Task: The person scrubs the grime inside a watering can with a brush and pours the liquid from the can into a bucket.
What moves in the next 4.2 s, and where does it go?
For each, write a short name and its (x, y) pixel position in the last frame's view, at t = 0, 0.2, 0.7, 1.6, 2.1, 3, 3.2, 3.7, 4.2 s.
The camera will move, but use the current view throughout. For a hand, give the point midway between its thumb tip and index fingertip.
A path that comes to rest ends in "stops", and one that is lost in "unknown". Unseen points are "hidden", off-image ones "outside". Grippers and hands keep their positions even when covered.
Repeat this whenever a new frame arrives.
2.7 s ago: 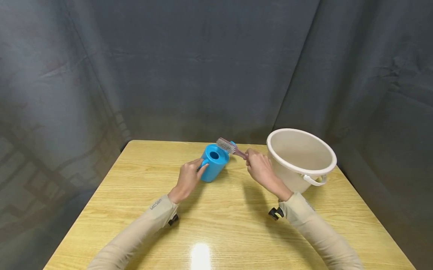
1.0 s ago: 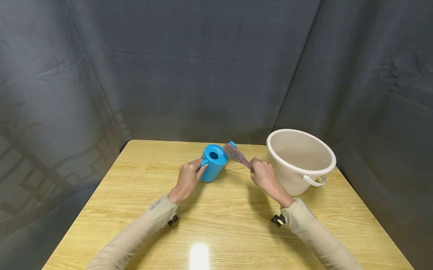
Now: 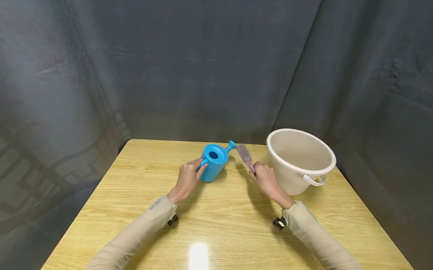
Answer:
mauve scrub brush: (249, 162) (250, 163) (249, 168) (251, 174) (252, 176) stops
right hand: (256, 174) (256, 175) (255, 178) (255, 185) (255, 186) (255, 189) (256, 188) (257, 184) (258, 177)

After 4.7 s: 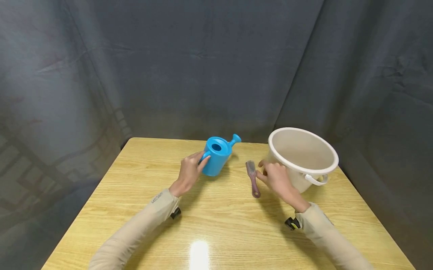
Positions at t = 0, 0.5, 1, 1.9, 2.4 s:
right hand: (261, 170) (268, 157) (285, 149) (310, 149) (316, 156)

